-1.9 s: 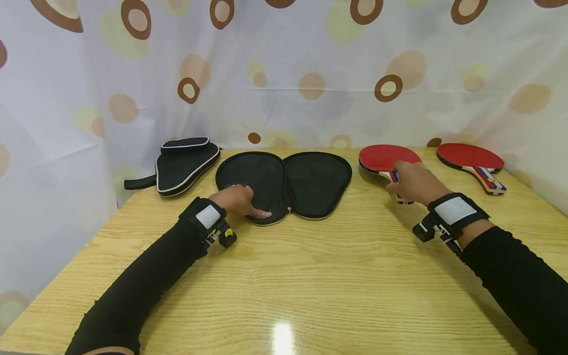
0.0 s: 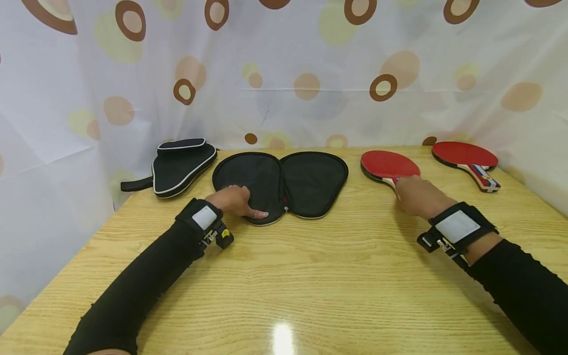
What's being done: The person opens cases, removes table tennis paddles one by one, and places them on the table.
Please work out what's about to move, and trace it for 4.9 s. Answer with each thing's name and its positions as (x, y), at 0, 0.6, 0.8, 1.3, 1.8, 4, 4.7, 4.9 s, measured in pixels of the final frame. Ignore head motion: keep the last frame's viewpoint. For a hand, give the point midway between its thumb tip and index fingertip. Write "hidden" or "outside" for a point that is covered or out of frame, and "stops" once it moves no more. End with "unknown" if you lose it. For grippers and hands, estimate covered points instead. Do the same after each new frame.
red table tennis paddle: (391, 167) hidden hidden hidden (405, 159) (412, 158) stops

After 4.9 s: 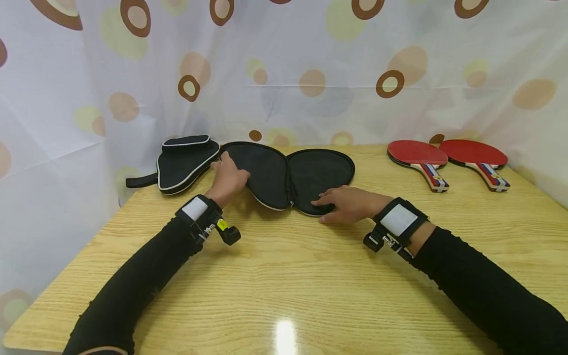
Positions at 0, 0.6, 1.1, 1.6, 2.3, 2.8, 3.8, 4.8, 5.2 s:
maroon paddle case with black lining: (287, 177) (303, 173) (310, 165) (314, 168) (318, 173) (319, 175) (309, 178) (305, 179) (304, 180)
left hand: (245, 161) (304, 143) (336, 153) (354, 168) (348, 187) (302, 183) (307, 196) (291, 200) (277, 197)
right hand: (321, 210) (324, 211) (329, 212) (354, 215) (351, 203) (319, 206) (345, 208) (353, 199) (343, 204)

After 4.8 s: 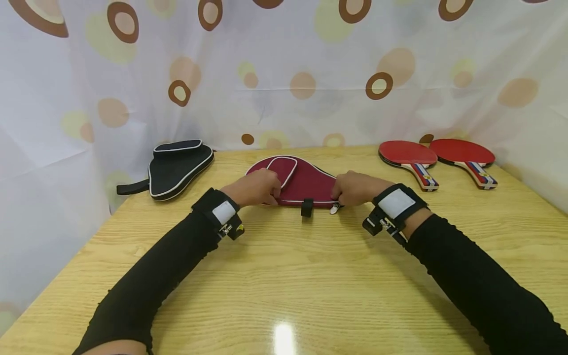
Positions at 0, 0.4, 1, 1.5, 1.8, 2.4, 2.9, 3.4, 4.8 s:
maroon paddle case with black lining: (297, 181) (296, 182) (295, 182) (293, 184) (291, 184) (288, 181) (285, 179) stops
left hand: (283, 202) (269, 200) (271, 204) (278, 209) (282, 211) (290, 212) (294, 211) (276, 214) (283, 217)
right hand: (345, 200) (335, 205) (341, 198) (344, 194) (342, 189) (311, 203) (301, 207) (307, 205) (322, 198)

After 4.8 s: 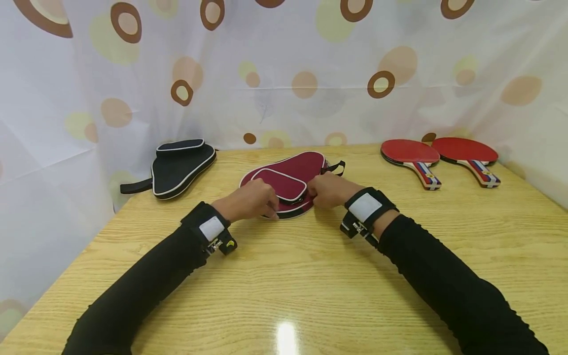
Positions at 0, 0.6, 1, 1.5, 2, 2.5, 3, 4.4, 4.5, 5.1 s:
left hand: (285, 215) (301, 216) (307, 213) (300, 216) (286, 214) (281, 213) (287, 215) (300, 216) (301, 216) (298, 208)
right hand: (324, 197) (322, 208) (314, 210) (312, 210) (315, 209) (317, 209) (325, 206) (332, 207) (329, 209) (323, 203)

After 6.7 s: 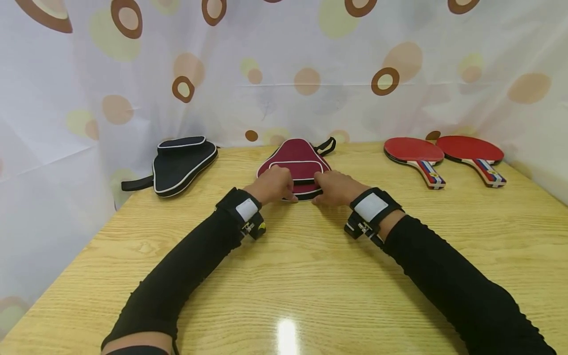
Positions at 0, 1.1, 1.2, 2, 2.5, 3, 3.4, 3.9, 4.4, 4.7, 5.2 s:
maroon paddle case with black lining: (295, 168) (261, 167) (255, 167) (242, 168) stops
black paddle case with white piping: (182, 165) (182, 165) (182, 165) (182, 165) (182, 163) (176, 164) (165, 177) (158, 194) (160, 212) (164, 215) (205, 231)
left hand: (300, 198) (259, 198) (255, 198) (223, 180) (188, 188) (192, 195) (195, 204) (193, 226) (206, 240) (215, 243) (280, 273)
right hand: (321, 194) (317, 188) (317, 189) (314, 191) (311, 193) (311, 195) (310, 196) stops

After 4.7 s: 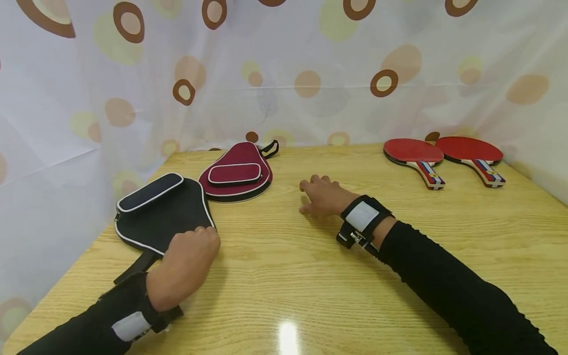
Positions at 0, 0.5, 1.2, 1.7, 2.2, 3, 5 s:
black paddle case with white piping: (166, 216) (207, 232) (219, 243) (261, 243) (318, 217) (327, 199) (320, 196)
left hand: (217, 244) (281, 274) (216, 205) (254, 190) (316, 177) (266, 183) unknown
right hand: (306, 199) (306, 195) (283, 205) (290, 189) (342, 183) (342, 200) (321, 214)

